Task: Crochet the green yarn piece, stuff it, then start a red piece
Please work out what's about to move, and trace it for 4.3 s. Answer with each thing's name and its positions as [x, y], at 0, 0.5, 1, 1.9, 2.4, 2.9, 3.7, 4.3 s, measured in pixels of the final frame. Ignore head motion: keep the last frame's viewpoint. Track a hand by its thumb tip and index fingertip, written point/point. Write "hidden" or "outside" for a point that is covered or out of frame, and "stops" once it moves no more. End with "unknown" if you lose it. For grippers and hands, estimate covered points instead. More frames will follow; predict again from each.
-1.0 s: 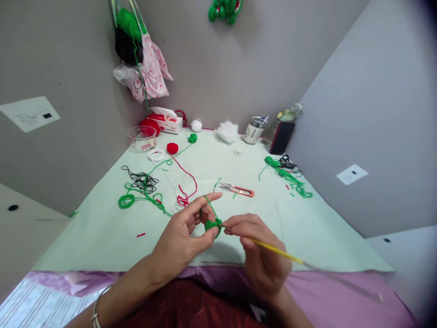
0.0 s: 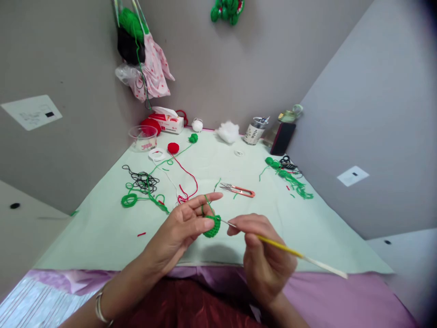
small green crochet piece: [212, 227] [207, 226] [219, 237] [219, 232] [216, 229] [215, 226] [219, 230] [222, 233]
yellow-handled crochet hook: [279, 245] [275, 229] [243, 271] [268, 210] [279, 233] [277, 257] [263, 257] [269, 218]
left hand: [220, 223]/[223, 197] [215, 227]/[222, 202] [227, 223]/[228, 199] [225, 232]/[228, 201] [221, 230]/[226, 205] [220, 228]/[225, 200] [226, 224]/[223, 194] [221, 223]/[227, 201]
right hand: [245, 231]/[234, 227] [249, 225]/[238, 228] [227, 232]/[220, 225] [253, 211]/[241, 218] [250, 229]/[237, 232] [239, 238]/[228, 235] [228, 231]/[221, 223] [245, 216]/[235, 216]

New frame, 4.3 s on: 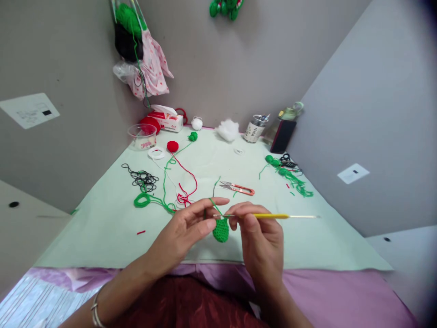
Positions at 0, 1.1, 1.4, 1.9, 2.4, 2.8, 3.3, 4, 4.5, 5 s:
small green crochet piece: [221, 231] [214, 224] [216, 223] [216, 222] [219, 233] [219, 237] [218, 230] [218, 226] [215, 221] [219, 229]
yellow-handled crochet hook: [268, 216] [273, 267] [274, 272] [248, 280] [276, 223] [247, 270] [265, 220] [277, 221] [269, 265] [285, 226]
right hand: [244, 214]/[234, 214] [234, 242]/[222, 237] [233, 242]/[222, 238] [225, 237]/[215, 230] [248, 221]/[238, 221] [226, 233]/[220, 225] [240, 216]/[231, 216] [251, 219]/[239, 221] [231, 236]/[220, 233] [255, 222]/[243, 223]

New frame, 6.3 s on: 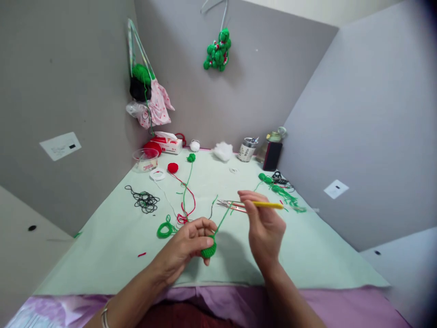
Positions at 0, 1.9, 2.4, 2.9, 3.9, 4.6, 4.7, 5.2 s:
small green crochet piece: [209, 248] [251, 175] [270, 169] [262, 172] [217, 191] [223, 186] [219, 190] [208, 196]
yellow-handled crochet hook: [265, 205] [230, 192] stops
loose green working yarn: [165, 229] hidden [172, 190] [175, 186] [167, 188] [161, 184] [154, 187] [156, 185]
right hand: [247, 199]/[241, 197] [249, 173]/[248, 172] [267, 167]/[268, 169] [259, 171]/[258, 171] [222, 190]/[220, 198] [226, 188]/[228, 196] [222, 189]/[224, 199] [213, 201]/[214, 206]

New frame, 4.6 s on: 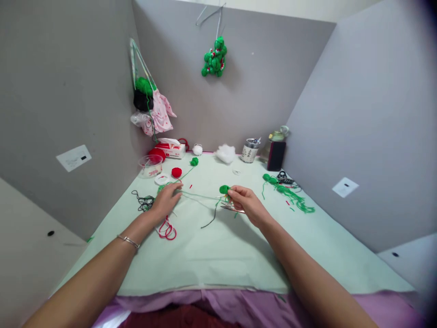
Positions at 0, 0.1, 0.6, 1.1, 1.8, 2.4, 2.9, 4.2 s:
small green crochet piece: [224, 190] [220, 193] [210, 199] [208, 198] [205, 198] [206, 199] [203, 197] [200, 195]
left hand: [190, 196]/[189, 189] [190, 189]/[189, 186] [211, 200]/[206, 202] [211, 198]/[208, 195] [208, 199]/[206, 196] [207, 201]/[206, 196] [203, 199]/[203, 195] [200, 195]/[200, 192]
right hand: [227, 191]/[230, 199] [223, 193]/[226, 202] [215, 205]/[216, 209] [217, 197]/[217, 199] [215, 200]/[214, 202] [216, 200]/[215, 205] [226, 189]/[224, 193] [222, 224]/[216, 226]

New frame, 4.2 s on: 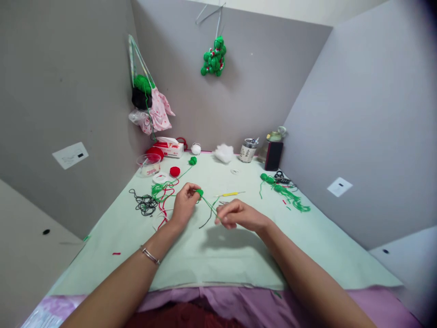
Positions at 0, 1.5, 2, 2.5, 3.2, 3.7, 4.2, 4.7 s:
small green crochet piece: [199, 193] [232, 197] [232, 197] [232, 197] [232, 197] [227, 201] [219, 198] [217, 195]
large clump of white stuffing: [224, 153] [214, 147] [222, 132] [220, 135] [219, 153] stops
small tuft of white stuffing: hidden hidden [212, 145] [207, 152] [199, 162] [203, 195] [207, 195] [202, 201]
left hand: [200, 194]/[200, 191] [216, 150]/[214, 150] [212, 136]/[205, 142] unknown
right hand: [222, 222]/[216, 223] [215, 157]/[214, 151] [224, 134]/[222, 134] [219, 136]/[219, 136] [222, 158]/[219, 159] [227, 197]/[222, 195] [219, 190]/[215, 195] [217, 200]/[213, 190]

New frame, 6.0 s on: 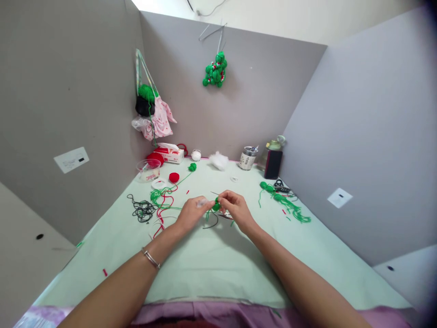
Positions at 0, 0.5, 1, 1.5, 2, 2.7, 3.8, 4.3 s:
small green crochet piece: [216, 204] [212, 207] [212, 199] [204, 195] [207, 197] [217, 204] [202, 215] [218, 198]
small tuft of white stuffing: [201, 204] [202, 202] [200, 200] [193, 196] [198, 200] [204, 216] [207, 201] [203, 196]
left hand: [214, 201]/[206, 209] [211, 204]/[210, 201] [208, 201]/[205, 195] [202, 196]/[200, 196] [206, 199]/[203, 199] [216, 199]/[213, 204] [205, 188]/[214, 192] [208, 195]/[206, 191]
right hand: [218, 198]/[218, 202] [215, 204]/[215, 207] [213, 204]/[213, 196] [215, 207]/[216, 209] [210, 204]/[211, 210] [218, 197]/[218, 202] [207, 215]/[213, 222] [219, 197]/[225, 206]

